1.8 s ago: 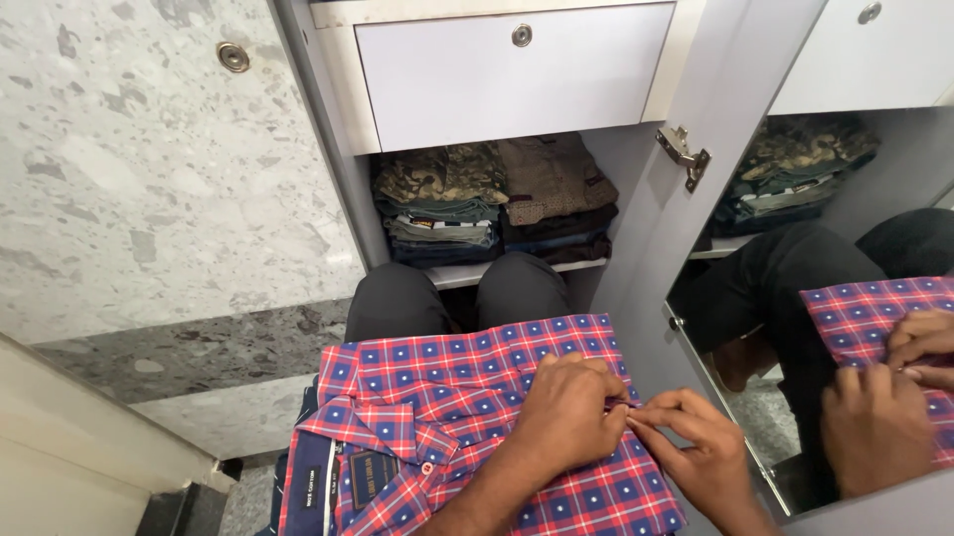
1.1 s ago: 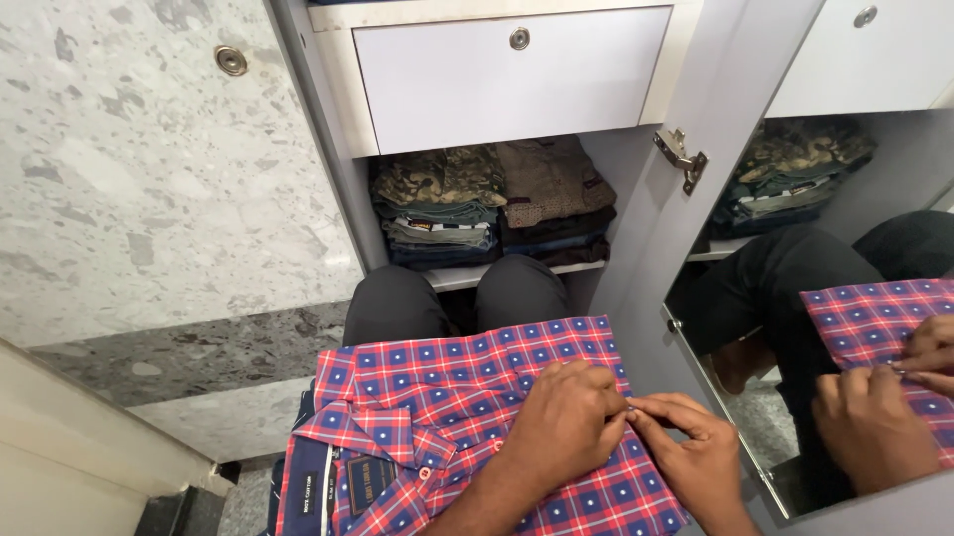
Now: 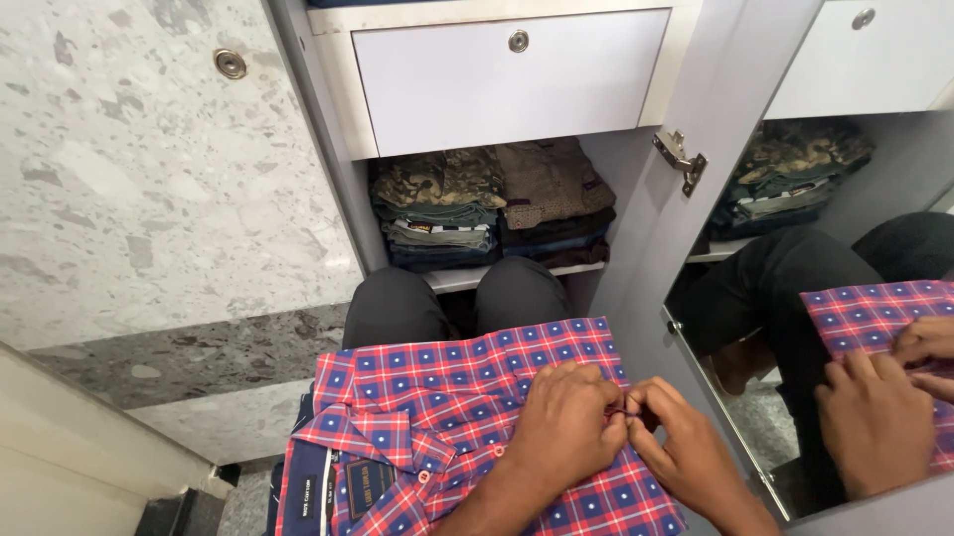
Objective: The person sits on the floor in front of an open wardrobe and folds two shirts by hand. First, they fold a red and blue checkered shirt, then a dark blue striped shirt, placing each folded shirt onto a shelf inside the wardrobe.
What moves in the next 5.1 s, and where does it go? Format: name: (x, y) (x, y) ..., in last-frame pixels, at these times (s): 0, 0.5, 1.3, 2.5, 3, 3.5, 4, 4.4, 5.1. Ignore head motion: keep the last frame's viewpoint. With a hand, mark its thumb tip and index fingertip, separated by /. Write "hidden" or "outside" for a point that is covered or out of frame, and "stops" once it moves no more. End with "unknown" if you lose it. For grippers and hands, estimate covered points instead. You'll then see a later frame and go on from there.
left hand: (620, 418)/(614, 410) (595, 422)/(599, 407) (548, 404)/(545, 391) (556, 422)/(556, 418) (573, 441)/(558, 422) (561, 433)/(556, 426) (558, 434)/(554, 426) (559, 436)/(555, 423) (518, 425)/(515, 412)
right hand: (633, 422)/(638, 412) (664, 413)/(656, 402) (579, 436)/(573, 418) (576, 439)/(581, 425) (576, 432)/(581, 416) (579, 436)/(579, 422) (568, 442)/(577, 423) (564, 433)/(579, 420) (581, 429)/(586, 419)

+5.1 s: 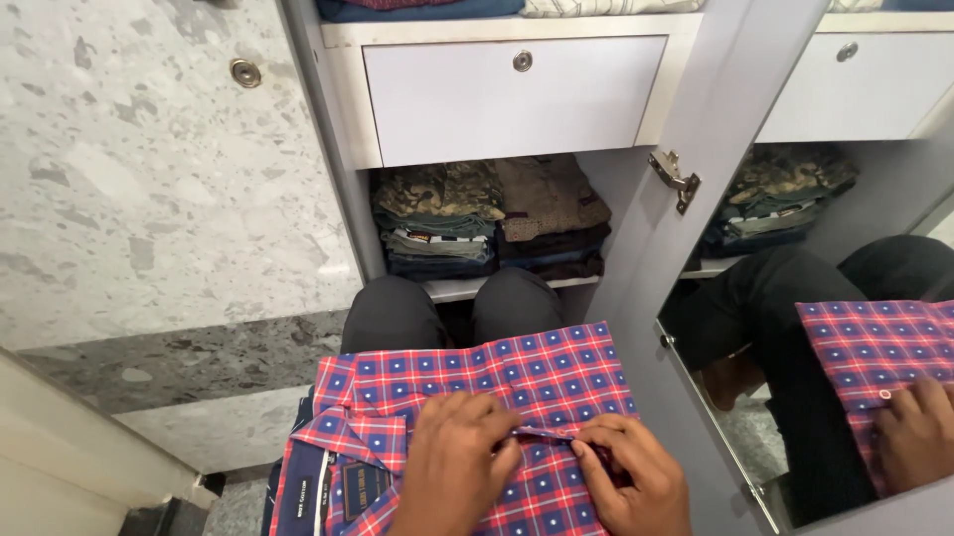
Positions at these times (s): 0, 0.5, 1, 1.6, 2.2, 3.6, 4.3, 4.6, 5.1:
left hand: (516, 438)/(513, 426) (481, 444)/(480, 433) (489, 435)/(485, 431) (491, 431)/(485, 428) (493, 448)/(489, 449) (489, 431)/(486, 441) (493, 465)/(490, 451) (489, 463)/(489, 445) (488, 467)/(491, 454)
right hand: (577, 444)/(582, 434) (561, 459)/(572, 440) (502, 485)/(487, 464) (512, 471)/(508, 451) (513, 466)/(509, 448) (502, 470)/(501, 449) (504, 470)/(506, 455) (501, 468)/(509, 451) (501, 469)/(503, 447)

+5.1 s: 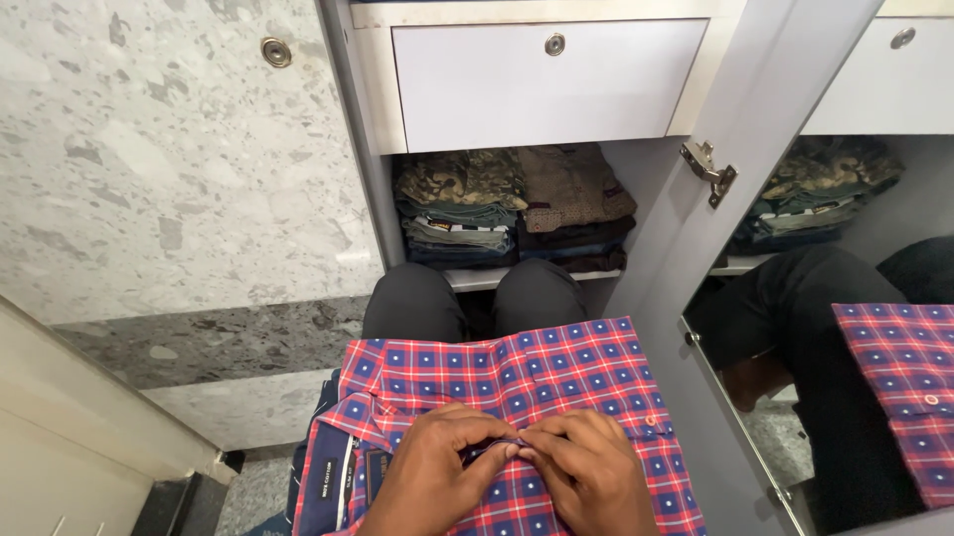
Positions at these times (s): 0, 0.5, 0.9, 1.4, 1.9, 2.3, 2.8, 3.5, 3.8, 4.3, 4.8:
left hand: (509, 453)/(512, 439) (512, 462)/(514, 454) (510, 460)/(505, 441) (511, 465)/(510, 449) (510, 462)/(508, 447) (478, 447)/(474, 435) (455, 429)/(456, 413) (443, 417)/(439, 409) (434, 432)/(427, 424) (437, 411)/(431, 411) (436, 406)/(431, 405)
right hand: (521, 455)/(524, 433) (530, 451)/(526, 438) (526, 457)/(529, 441) (519, 468)/(531, 445) (518, 463)/(533, 445) (524, 450)/(533, 439) (479, 484)/(466, 464) (470, 484)/(441, 458) (451, 483)/(432, 454) (448, 483)/(440, 464) (460, 475)/(452, 457)

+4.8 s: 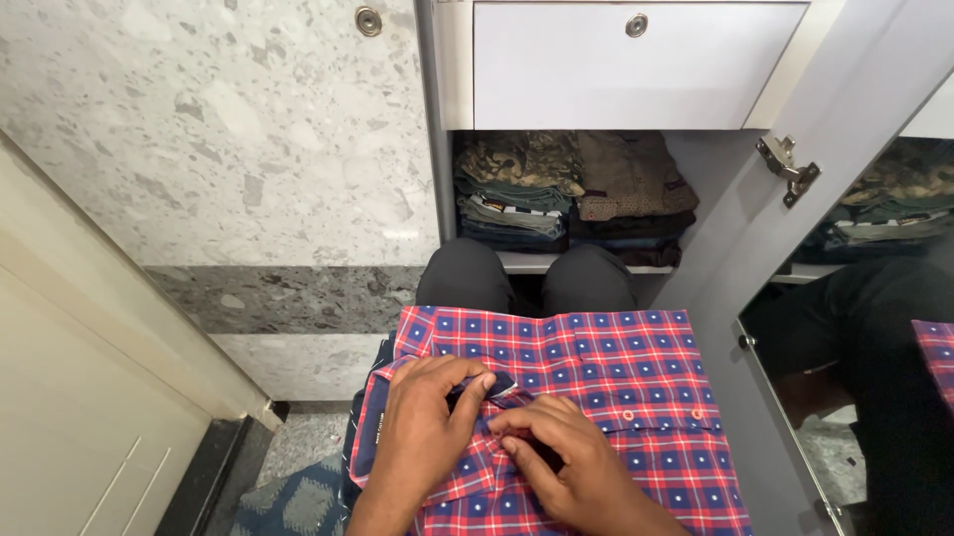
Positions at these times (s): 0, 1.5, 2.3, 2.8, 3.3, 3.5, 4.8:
left hand: (490, 379)/(484, 378) (494, 397)/(491, 401) (497, 421)/(489, 400) (494, 422)/(488, 407) (493, 425)/(485, 409) (493, 429)/(482, 409) (493, 403)/(502, 392)
right hand: (508, 448)/(500, 430) (504, 422)/(509, 406) (512, 421)/(507, 404) (508, 428)/(508, 403) (511, 428)/(512, 409) (505, 432)/(511, 411) (509, 423)/(519, 405)

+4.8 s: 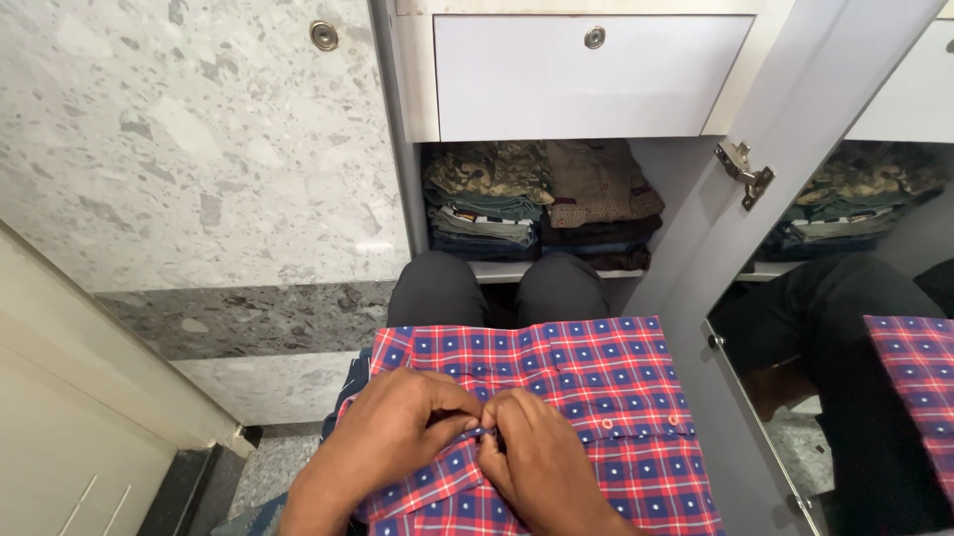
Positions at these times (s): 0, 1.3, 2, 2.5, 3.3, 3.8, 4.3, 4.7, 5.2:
left hand: (466, 424)/(475, 413) (473, 430)/(481, 418) (473, 436)/(484, 423) (468, 438)/(478, 425) (389, 392)/(377, 415) (355, 406)/(361, 398) (287, 388)/(292, 382) (485, 453)/(439, 378) (456, 456)/(450, 409)
right hand: (484, 443)/(493, 424) (492, 438)/(494, 422) (493, 430)/(497, 421) (504, 460)/(513, 444) (647, 382)/(673, 385) (645, 389)/(657, 396) (639, 380)/(683, 369) (583, 406)/(607, 352) (597, 400)/(627, 357)

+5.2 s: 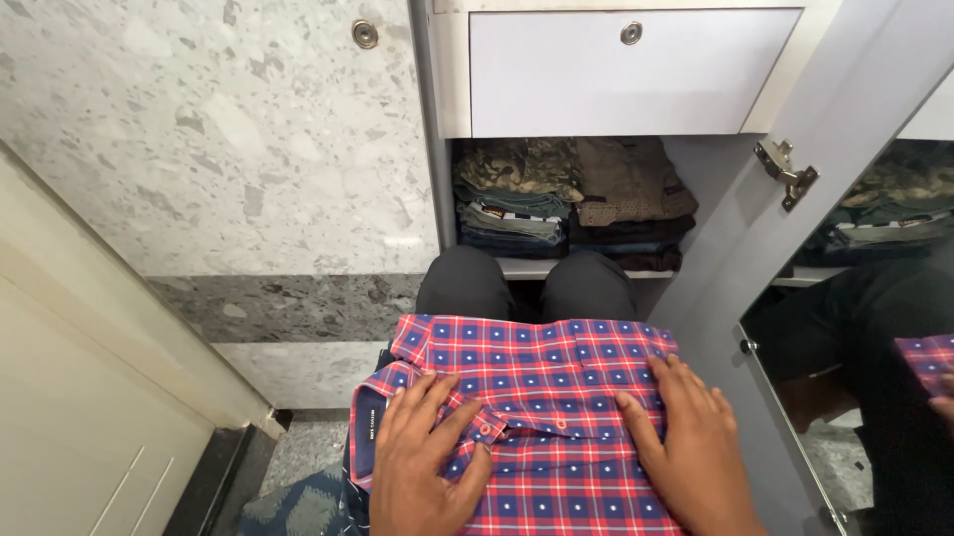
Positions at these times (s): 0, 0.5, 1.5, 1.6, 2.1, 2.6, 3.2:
red and blue checkered shirt: (534, 429) (538, 429) (549, 430) (553, 429) (578, 398) (547, 452) (540, 437)
left hand: (481, 449)/(475, 402) (481, 454)/(481, 428) (473, 439)/(455, 403) (477, 440)/(460, 407) (513, 469)/(507, 385) (418, 489)/(436, 421) (407, 381)/(417, 375)
right hand: (623, 398)/(654, 355) (526, 475)/(520, 447) (731, 382)/(708, 335) (707, 376)/(691, 333) (689, 344)/(698, 300) outside/(753, 508) (707, 393)/(683, 407)

